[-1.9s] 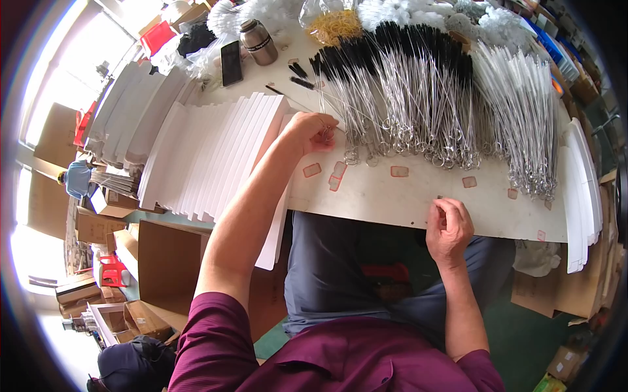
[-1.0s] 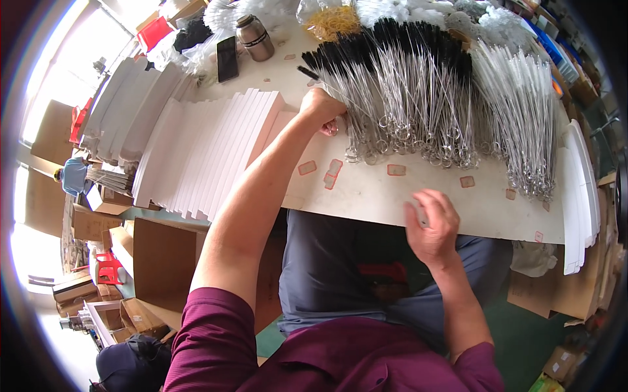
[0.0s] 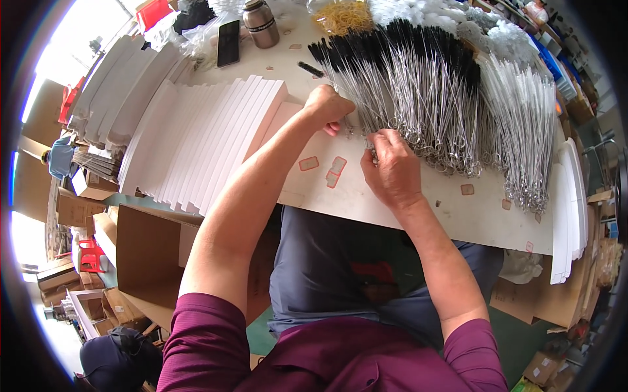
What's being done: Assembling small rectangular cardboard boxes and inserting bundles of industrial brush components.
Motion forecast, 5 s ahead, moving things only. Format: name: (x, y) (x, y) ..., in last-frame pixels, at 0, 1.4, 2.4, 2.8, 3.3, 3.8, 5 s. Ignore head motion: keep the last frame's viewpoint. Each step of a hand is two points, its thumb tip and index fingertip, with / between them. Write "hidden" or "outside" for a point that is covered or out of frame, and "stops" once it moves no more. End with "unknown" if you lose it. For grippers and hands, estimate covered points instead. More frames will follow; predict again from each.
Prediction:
bunch of black-bristled wire brushes: (332, 91) (326, 99) (320, 98) (311, 64) (302, 26) (452, 177) (472, 224)
left hand: (350, 108)/(341, 116) (338, 113)/(331, 123) (333, 116)/(332, 123) (316, 65)/(314, 77) (305, 38)/(311, 48) (407, 205)/(404, 220) (390, 216)/(403, 226)
right hand: (370, 150)/(372, 139) (371, 151)/(376, 147) (357, 169)/(354, 147) (352, 174)/(345, 148) (349, 172)/(345, 149) (447, 173)/(425, 164) (495, 215)/(477, 206)

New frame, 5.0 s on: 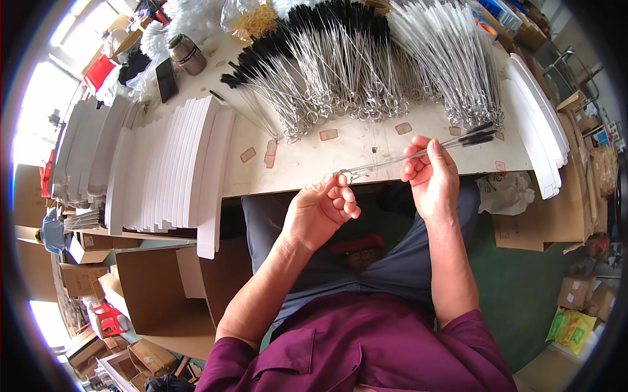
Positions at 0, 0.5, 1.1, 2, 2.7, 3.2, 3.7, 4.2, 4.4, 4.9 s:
bunch of black-bristled wire brushes: (412, 156) (424, 158) (416, 169) (447, 149) (482, 150) (482, 143) (477, 142) (455, 95) stops
bunch of white-bristled wire brushes: hidden hidden hidden hidden hidden (437, 78) (443, 63) (456, 51) (456, 40) (440, 39)
left hand: (325, 174)/(341, 180) (344, 186)/(358, 201) (326, 158)/(337, 180) (370, 190)/(376, 202) (426, 175)/(420, 181) (448, 123)/(438, 119) (445, 87)/(442, 87) (441, 22)/(435, 25) outside/(433, 0) outside
right hand: (437, 141)/(414, 138) (440, 141)/(417, 138) (410, 160)/(384, 158) (452, 138)/(432, 133) (486, 135)/(472, 134) (482, 136)/(466, 137) (478, 134)/(463, 135) (457, 76)/(443, 77) stops

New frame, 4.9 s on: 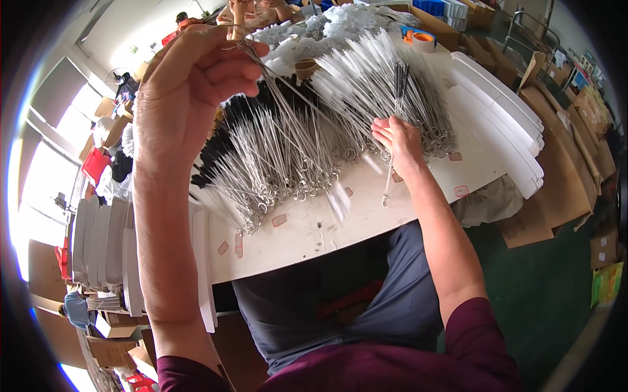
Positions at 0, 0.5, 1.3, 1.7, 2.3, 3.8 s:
bunch of black-bristled wire brushes: (395, 135) (319, 179) (316, 241) (318, 250) (321, 256) (300, 296)
bunch of white-bristled wire brushes: (299, 127) (296, 195) (300, 246) (304, 253) (318, 259) (299, 300)
long white cardboard box: (201, 269) (201, 269) (201, 269) (201, 269) (202, 261) (182, 254)
left hand: (201, 34)/(232, 34) (224, 110)/(235, 126) (242, 199)/(243, 202) (248, 224)/(247, 219) (227, 275)/(207, 275) (187, 249)/(192, 233)
right hand: (391, 115)/(379, 121) (326, 169)/(309, 194) (317, 248)/(308, 265) (316, 254)/(311, 270) (319, 259)/(321, 277) (301, 302)/(318, 320)

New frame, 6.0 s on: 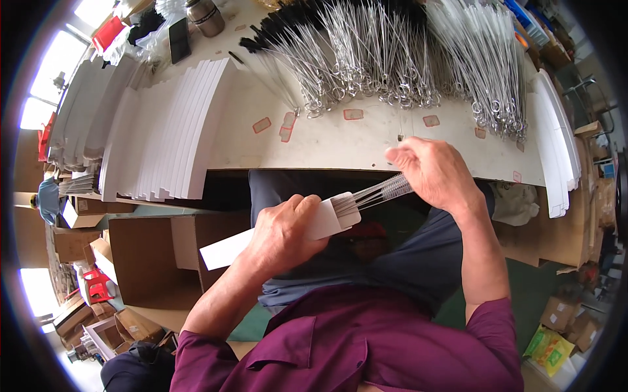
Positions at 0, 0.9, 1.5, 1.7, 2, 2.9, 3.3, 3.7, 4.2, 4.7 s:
long white cardboard box: (280, 233) (293, 229) (292, 232) (293, 234) (307, 224) (329, 223) (327, 224) (328, 226) (307, 240) (322, 225)
left hand: (324, 229)/(316, 209) (333, 227)/(321, 198) (336, 228)/(323, 202) (340, 229)/(325, 203) (344, 229)/(327, 195) (344, 233)/(332, 208) (343, 233)/(328, 200) (344, 233)/(327, 197) (341, 239)/(326, 210) (338, 231)/(322, 203)
right hand: (384, 160)/(402, 162) (358, 187)/(356, 183) (349, 202)/(356, 197) (350, 205)/(356, 203) (356, 213)/(347, 205) (351, 216)/(346, 209) (344, 215)/(343, 216) (333, 216)/(340, 216) (342, 206)/(346, 214) (336, 216)/(335, 204)

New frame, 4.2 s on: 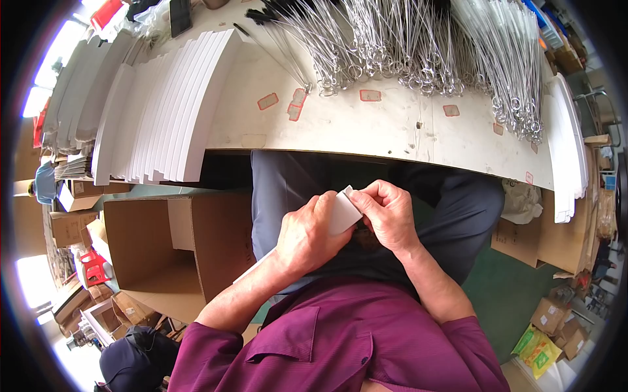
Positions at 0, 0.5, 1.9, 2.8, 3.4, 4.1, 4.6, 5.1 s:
long white cardboard box: (312, 227) (330, 213) (111, 128) hidden hidden hidden hidden hidden
flat white cardboard box blank: hidden hidden hidden hidden (560, 156) (556, 151) (541, 109) (360, 143)
left hand: (348, 227)/(334, 196) (346, 220)/(331, 189) (125, 138)/(119, 139) (198, 103)/(190, 87) (298, 112)/(299, 102) (291, 107)/(293, 101) (301, 112)/(305, 102) (400, 176)/(421, 127)
right hand: (352, 193)/(356, 202) (346, 204)/(345, 191) (379, 134)/(382, 137) (369, 142)/(372, 145) (549, 194)/(562, 186) (554, 198)/(568, 193) (534, 183)/(549, 171) (428, 187)/(439, 152)

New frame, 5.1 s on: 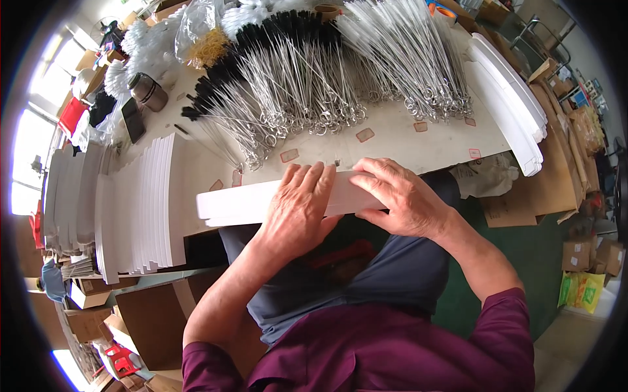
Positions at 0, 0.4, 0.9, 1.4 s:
flat white cardboard box blank: (289, 199) (278, 193) (273, 193) (272, 197)
left hand: (335, 213)/(333, 166) (319, 201)/(319, 160) (318, 199)/(318, 160) (317, 202)/(317, 168)
right hand: (364, 212)/(359, 179) (363, 192)/(361, 161) (348, 187)/(355, 168) (356, 175)/(348, 183)

